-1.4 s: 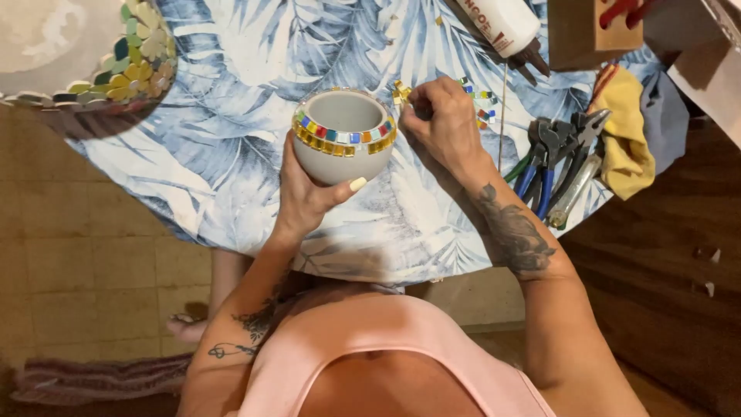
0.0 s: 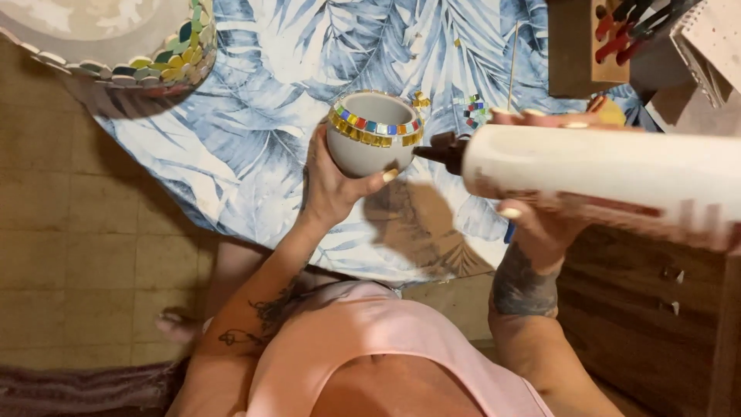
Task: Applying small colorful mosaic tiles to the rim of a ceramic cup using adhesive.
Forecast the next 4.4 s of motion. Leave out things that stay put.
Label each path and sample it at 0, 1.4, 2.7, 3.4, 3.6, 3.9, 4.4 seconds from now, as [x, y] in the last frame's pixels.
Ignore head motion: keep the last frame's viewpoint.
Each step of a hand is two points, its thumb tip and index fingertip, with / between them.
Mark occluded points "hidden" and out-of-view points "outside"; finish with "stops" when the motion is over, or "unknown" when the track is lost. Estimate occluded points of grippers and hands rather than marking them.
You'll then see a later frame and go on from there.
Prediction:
white adhesive tube: [608, 183] [579, 181] [518, 30] stops
small gold mosaic tile: hidden hidden hidden hidden [427, 109] [425, 109] [399, 135]
left hand: [392, 180]/[336, 119] [379, 177]/[336, 117] [406, 172]/[346, 108] [391, 175]/[333, 112] [394, 175]/[338, 108] stops
right hand: [548, 187]/[555, 105] [488, 194]/[532, 120] [444, 123]/[455, 112] [444, 107]/[450, 105] [423, 121]/[438, 109] [431, 108]/[438, 106] [395, 137]/[405, 129]

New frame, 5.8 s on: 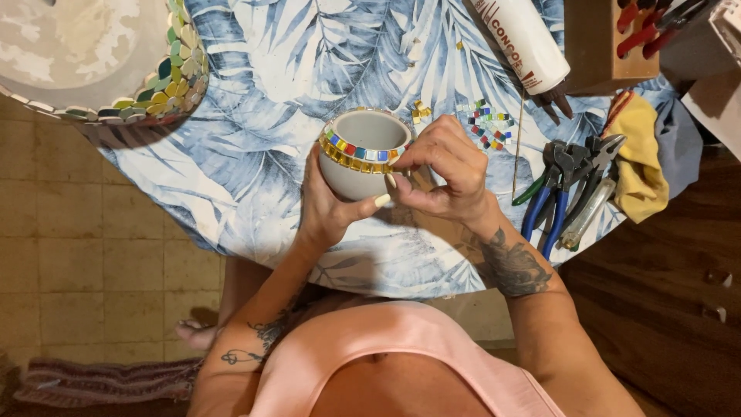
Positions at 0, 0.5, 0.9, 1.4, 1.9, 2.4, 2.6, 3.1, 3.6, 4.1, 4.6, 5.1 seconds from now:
right hand: [386, 170]/[394, 164] [386, 171]/[394, 164] [386, 169]/[394, 165] [387, 170]/[394, 164] [381, 178]/[391, 163] [375, 177]/[384, 167] [373, 178]/[384, 167] [379, 184]/[391, 166] [392, 174]/[401, 167] [393, 175]/[402, 168] [403, 183]/[403, 180] [404, 180]/[402, 180]

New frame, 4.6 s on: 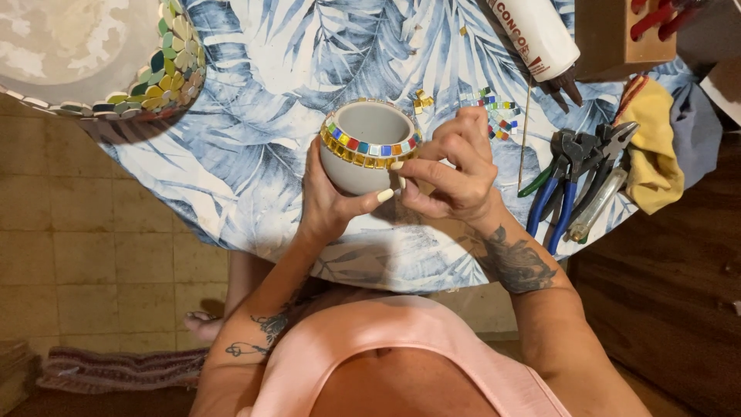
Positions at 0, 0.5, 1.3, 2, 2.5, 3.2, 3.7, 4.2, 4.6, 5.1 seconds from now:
left hand: [385, 200]/[328, 130] [387, 199]/[329, 129] [387, 199]/[326, 130] [390, 198]/[327, 127] [387, 198]/[326, 129] [386, 197]/[326, 128] [382, 195]/[327, 117] [390, 201]/[346, 128] stops
right hand: [400, 175]/[400, 172] [401, 172]/[400, 172] [403, 173]/[401, 170] [402, 173]/[400, 170] [390, 168]/[401, 160] [389, 165]/[401, 160] [417, 173]/[425, 137] [398, 176]/[406, 161] [401, 179]/[408, 163] [393, 176]/[403, 163]

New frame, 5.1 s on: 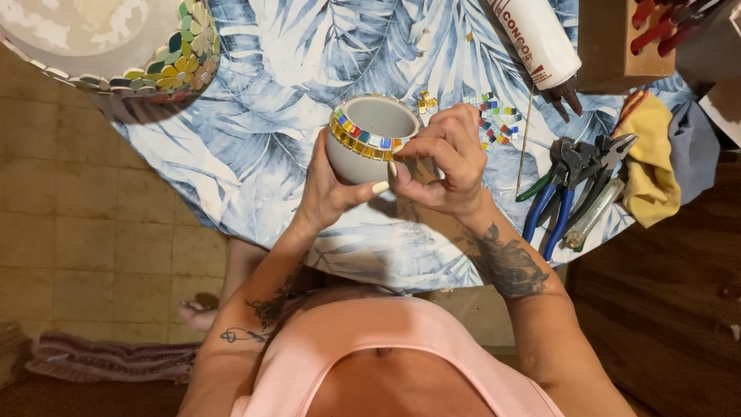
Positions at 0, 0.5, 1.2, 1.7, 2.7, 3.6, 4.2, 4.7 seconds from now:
right hand: [390, 161]/[400, 150] [388, 160]/[400, 151] [402, 156]/[410, 148] [402, 159]/[409, 148] [405, 160]/[413, 149] [396, 154]/[408, 147] stops

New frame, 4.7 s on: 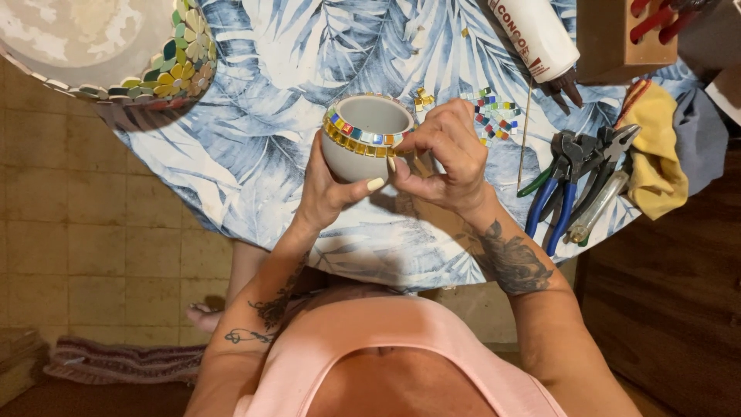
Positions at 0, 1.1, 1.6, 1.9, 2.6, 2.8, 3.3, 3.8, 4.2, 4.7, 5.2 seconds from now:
left hand: [376, 188]/[346, 125] [378, 187]/[345, 123] [378, 186]/[344, 121] [378, 186]/[344, 120] [379, 188]/[345, 121] [380, 189]/[346, 122] [372, 182]/[344, 105] [380, 186]/[356, 111] stops
right hand: [386, 155]/[396, 148] [400, 159]/[397, 158] [401, 156]/[396, 158] [400, 157]/[397, 155] [386, 156]/[398, 146] [386, 156]/[398, 149] [419, 165]/[433, 133] [402, 166]/[410, 149] [399, 159]/[406, 150] [394, 155]/[405, 146] [391, 159]/[405, 149]

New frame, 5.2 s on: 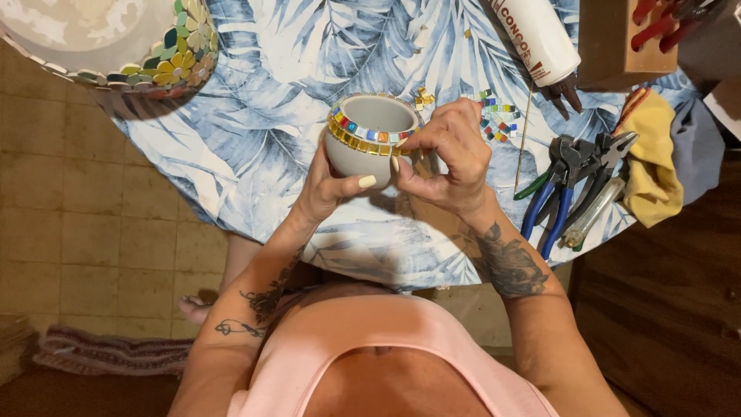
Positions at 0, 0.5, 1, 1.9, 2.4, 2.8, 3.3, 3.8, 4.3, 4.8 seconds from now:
left hand: [380, 183]/[359, 107] [379, 183]/[358, 107] [381, 183]/[360, 105] [380, 182]/[362, 105] [380, 184]/[357, 108] [376, 181]/[354, 104] [365, 181]/[357, 111] [358, 186]/[360, 118] [381, 194]/[351, 122] [382, 190]/[357, 124]
right hand: [389, 155]/[403, 146] [392, 155]/[404, 146] [393, 155]/[404, 146] [395, 155]/[404, 146] [407, 158]/[405, 161] [406, 157]/[404, 158] [408, 164]/[414, 148] [413, 183]/[442, 97] [388, 180]/[431, 132] [392, 167]/[409, 148]

